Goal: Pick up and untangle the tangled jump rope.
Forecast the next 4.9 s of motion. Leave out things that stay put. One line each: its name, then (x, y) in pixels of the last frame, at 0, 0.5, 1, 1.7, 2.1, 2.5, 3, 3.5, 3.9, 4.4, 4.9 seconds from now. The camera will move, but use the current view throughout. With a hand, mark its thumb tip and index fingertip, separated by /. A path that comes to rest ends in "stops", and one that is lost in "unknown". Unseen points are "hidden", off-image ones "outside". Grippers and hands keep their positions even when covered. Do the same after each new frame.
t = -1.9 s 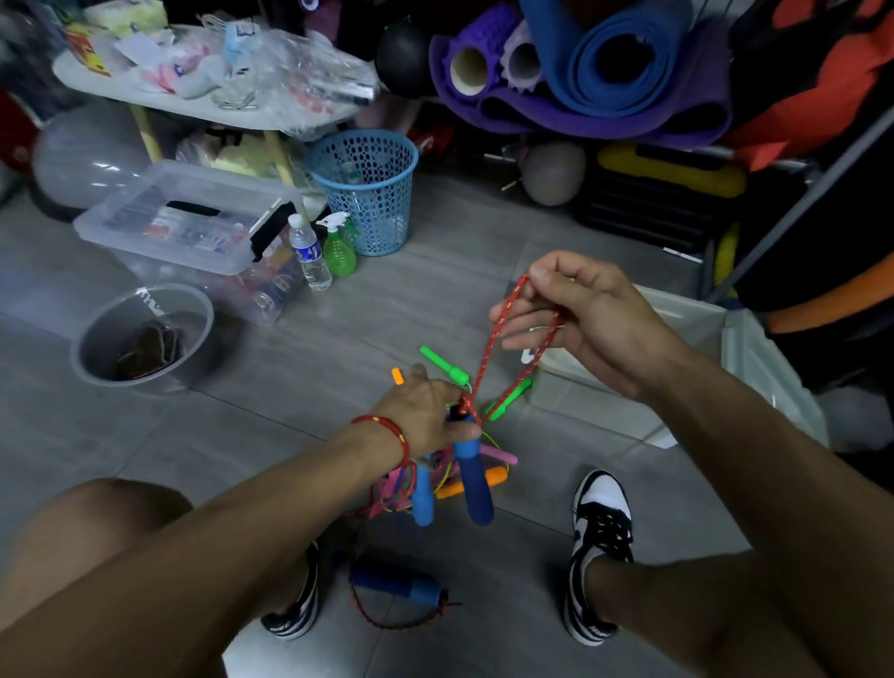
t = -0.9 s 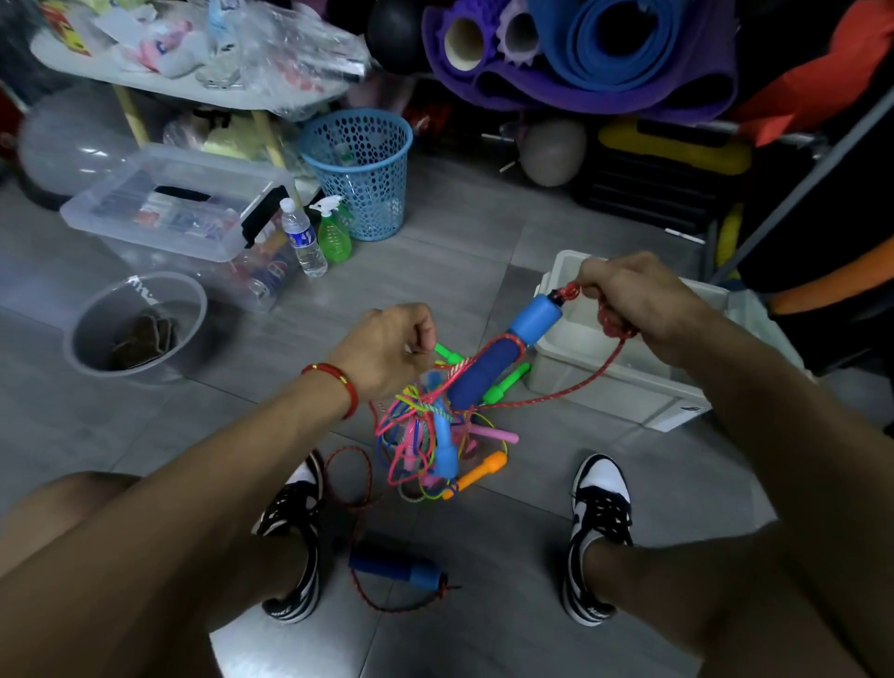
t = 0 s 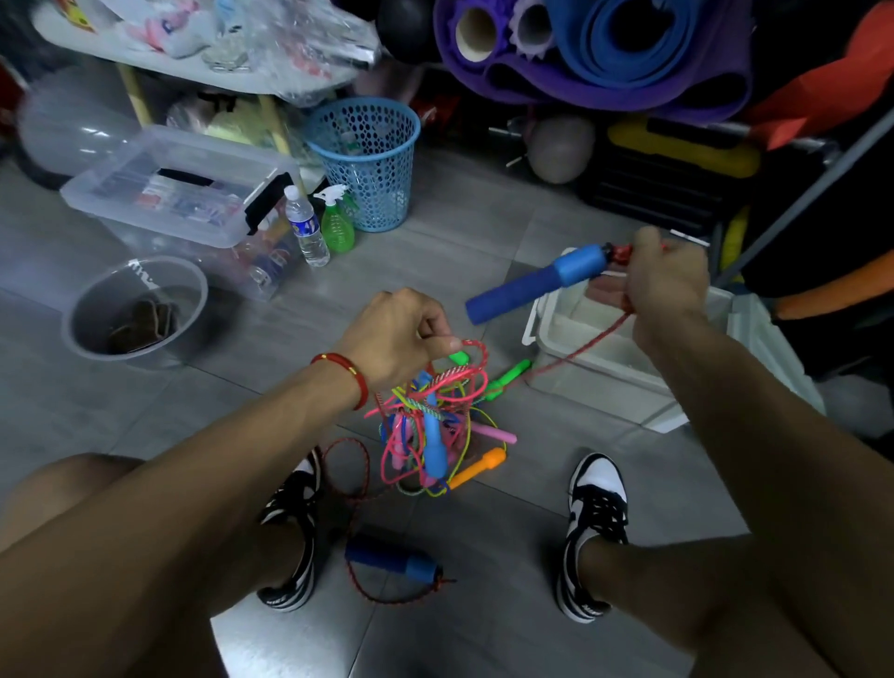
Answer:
blue-handled jump rope with red cord: (534, 285) (497, 458) (368, 418) (414, 302) (443, 312) (408, 318) (409, 294) (455, 336) (430, 292) (382, 462) (395, 399)
tangled bundle of colorful jump ropes: (436, 422) (441, 426) (469, 418) (470, 456) (457, 462) (457, 462) (460, 451) (454, 439) (478, 414) (472, 401) (477, 355)
left hand: (459, 340)/(443, 343) (456, 341)/(456, 323) (446, 355)/(447, 364) (317, 263)/(331, 276) (425, 306)/(422, 322) (296, 337)/(280, 296) (292, 225)/(318, 254) (467, 346)/(462, 328) (365, 249)/(379, 270) (479, 361)/(450, 335) (437, 256)/(448, 284)
right hand: (637, 240)/(622, 257) (447, 395)/(444, 350) (515, 334)/(509, 330) (520, 358)/(525, 378) (456, 321)/(480, 334) (496, 315)/(496, 339) (516, 379)/(526, 390) (453, 344)/(463, 343) (488, 356)/(490, 365) (469, 345)/(462, 344) (522, 333)/(499, 293)

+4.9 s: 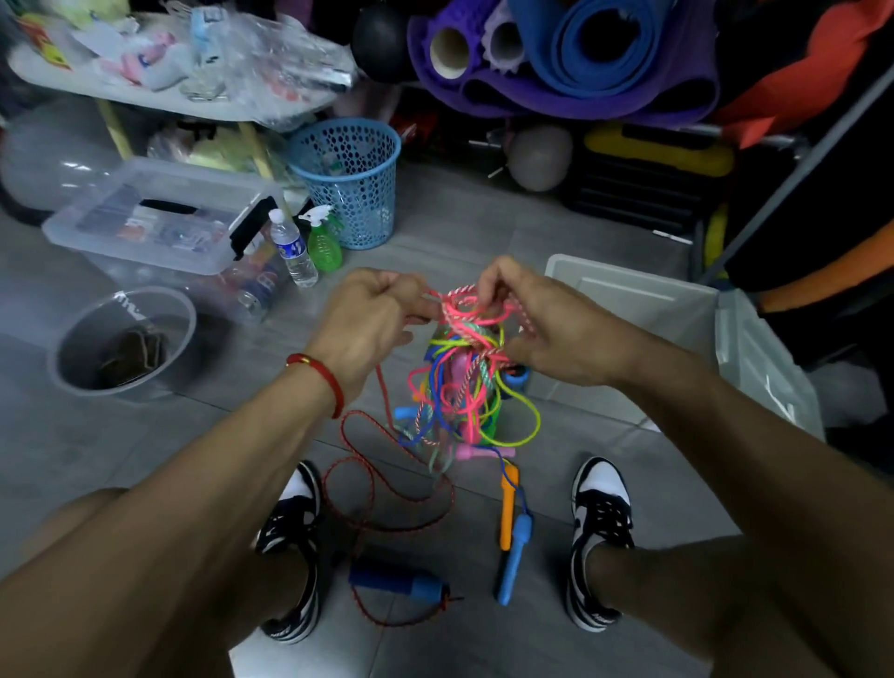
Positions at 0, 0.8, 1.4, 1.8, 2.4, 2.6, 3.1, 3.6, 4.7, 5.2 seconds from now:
blue-handled jump rope with red cord: (388, 419) (401, 392) (400, 393) (391, 476) (384, 488) (387, 485) (386, 477) (394, 466) (373, 479) (397, 466)
tangled bundle of colorful jump ropes: (467, 370) (450, 364) (473, 370) (485, 380) (455, 378) (464, 365) (481, 368) (481, 377) (476, 368) (488, 363)
left hand: (422, 273)/(434, 300) (406, 272)/(425, 298) (420, 267)/(418, 301) (479, 358)/(476, 337) (453, 307)/(429, 335) (463, 301)/(436, 329) (473, 372)/(452, 327) (440, 357)/(426, 326) (472, 371)/(469, 352) (492, 339)/(464, 323)
right hand: (512, 344)/(485, 306) (469, 351)/(463, 312) (496, 345)/(485, 327) (499, 334)/(499, 332) (460, 361)/(492, 325) (472, 372)/(469, 343) (490, 339)/(489, 335) (485, 353)/(485, 335) (475, 343)/(510, 300) (504, 349)/(506, 320)

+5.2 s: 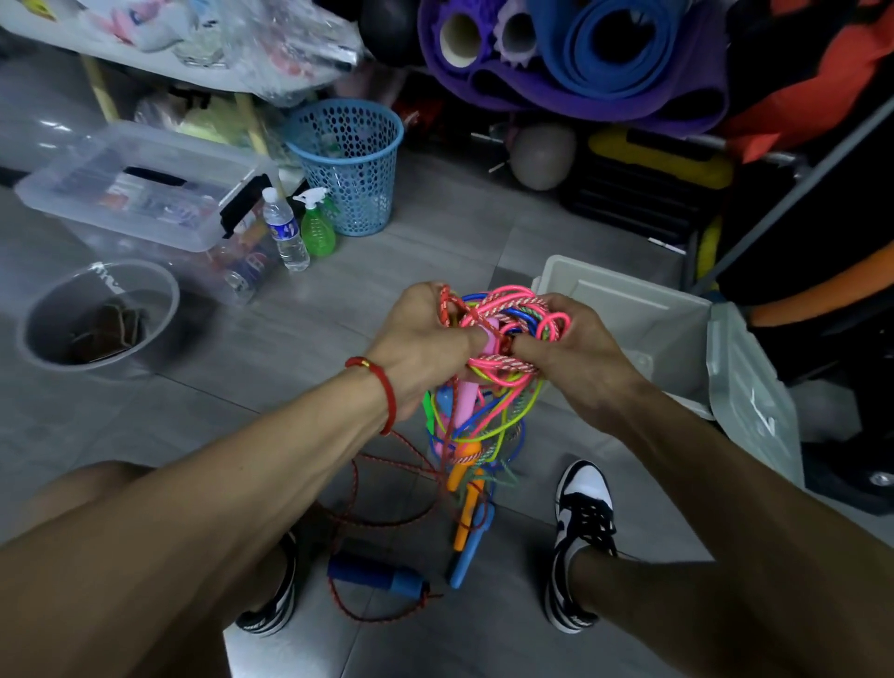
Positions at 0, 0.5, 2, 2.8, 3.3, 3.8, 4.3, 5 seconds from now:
blue-handled jump rope with red cord: (391, 464) (383, 463) (411, 468) (506, 355) (486, 335) (487, 342) (485, 331) (477, 322)
tangled bundle of colorful jump ropes: (492, 363) (487, 377) (513, 359) (514, 372) (506, 353) (500, 354) (487, 348) (491, 343)
left hand: (497, 339)/(470, 321) (490, 372)/(488, 357) (507, 354)/(472, 337) (492, 369)/(489, 342) (494, 336)/(468, 319) (477, 357)/(462, 306) (461, 340)/(466, 285) (468, 338)/(473, 321)
right hand: (508, 349)/(510, 320) (494, 345)/(509, 347) (501, 346)/(510, 332) (509, 339)/(519, 344) (513, 303)/(529, 294) (526, 327)/(507, 307) (529, 314)/(523, 291) (513, 324)/(520, 271)

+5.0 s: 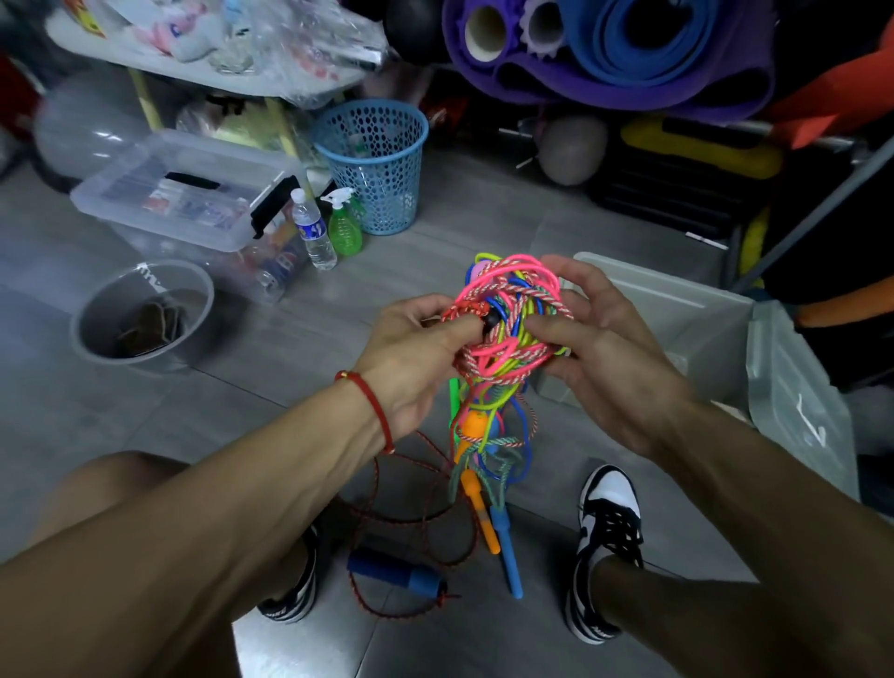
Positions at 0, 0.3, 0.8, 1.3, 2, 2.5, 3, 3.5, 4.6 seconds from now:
blue-handled jump rope with red cord: (489, 322) (495, 332) (497, 328) (499, 319) (502, 316) (509, 316) (518, 343) (511, 312) (564, 278)
tangled bundle of colorful jump ropes: (503, 343) (509, 346) (503, 344) (504, 342) (512, 340) (506, 348) (505, 369) (489, 371) (511, 387)
left hand: (480, 337)/(485, 320) (486, 343)/(493, 327) (481, 333)/(483, 316) (485, 323)/(475, 305) (486, 321)/(482, 320) (500, 319)/(499, 326) (485, 345)/(489, 300) (492, 330)/(482, 295) (548, 328)/(543, 296)
right hand: (525, 324)/(534, 268) (493, 325)/(533, 265) (499, 355)/(530, 276) (507, 337)/(529, 276) (515, 323)/(505, 315) (526, 328)/(511, 323) (524, 311)/(512, 329) (500, 320)/(514, 292) (563, 273)/(577, 238)

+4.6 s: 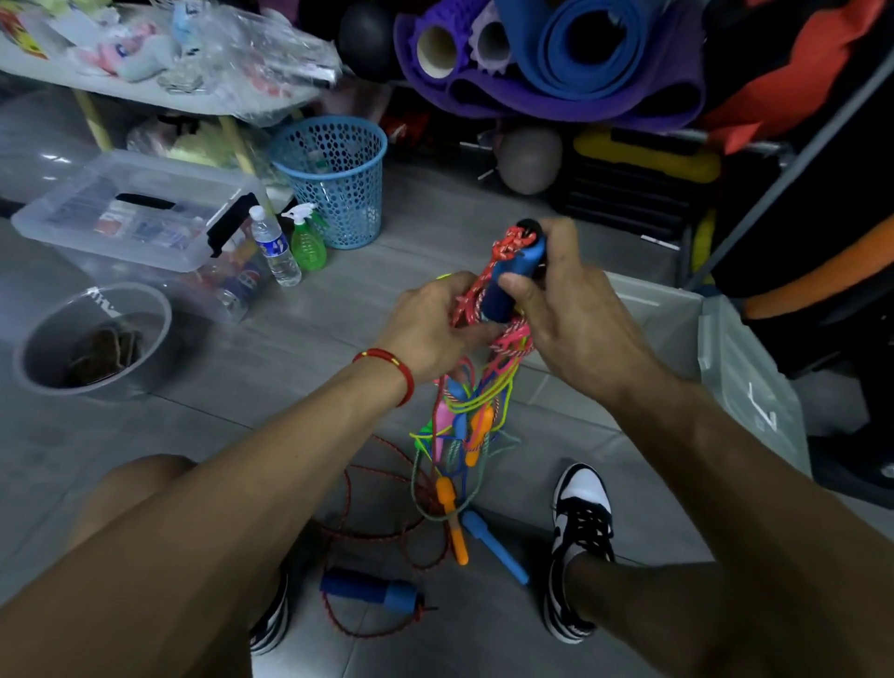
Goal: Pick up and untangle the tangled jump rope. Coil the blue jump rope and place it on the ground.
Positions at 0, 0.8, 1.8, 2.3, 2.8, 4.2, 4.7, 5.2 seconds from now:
blue-handled jump rope with red cord: (508, 280) (558, 292) (286, 452) (323, 455) (384, 415) (404, 339) (351, 290) (346, 323)
tangled bundle of colorful jump ropes: (475, 391) (509, 416) (468, 478) stops
left hand: (499, 329)/(492, 298) (531, 358)/(519, 331) (280, 509)/(282, 492) (318, 476)/(304, 475) (368, 424)/(376, 419) (389, 397)/(445, 385) (363, 332)/(399, 318) (346, 359)/(341, 334)
right hand: (504, 275)/(516, 240) (570, 255)/(592, 238) (375, 519)/(380, 529) (394, 599)/(398, 585) (443, 412)/(435, 377) (456, 312)/(433, 319) (408, 362)/(396, 419) (471, 361)/(488, 410)

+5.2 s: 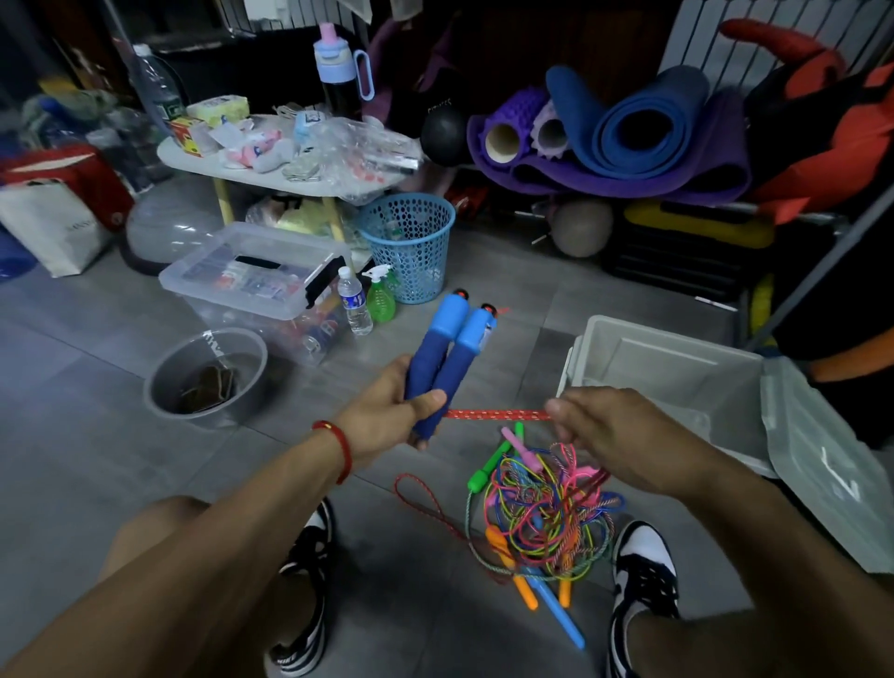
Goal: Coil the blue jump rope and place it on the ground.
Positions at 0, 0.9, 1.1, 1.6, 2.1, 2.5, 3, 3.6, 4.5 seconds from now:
blue-handled jump rope with red cord: (444, 363) (541, 470) (492, 425) (429, 390) (441, 424) (532, 539) (556, 461) (505, 409) (483, 400)
left hand: (439, 393)/(435, 373) (487, 517)/(496, 488) (446, 466)/(452, 445) (423, 424)/(421, 407) (423, 444)/(418, 441) (484, 534)/(496, 510) (498, 493)/(500, 417) (472, 443)/(473, 408) (497, 429)/(485, 415)
right hand: (550, 398)/(564, 441) (547, 476)/(562, 456) (539, 416)/(548, 431) (469, 467)/(477, 502) (506, 480)/(497, 445) (515, 438)/(518, 424) (552, 493)/(548, 472) (502, 441)/(488, 472) (503, 436)/(508, 441)

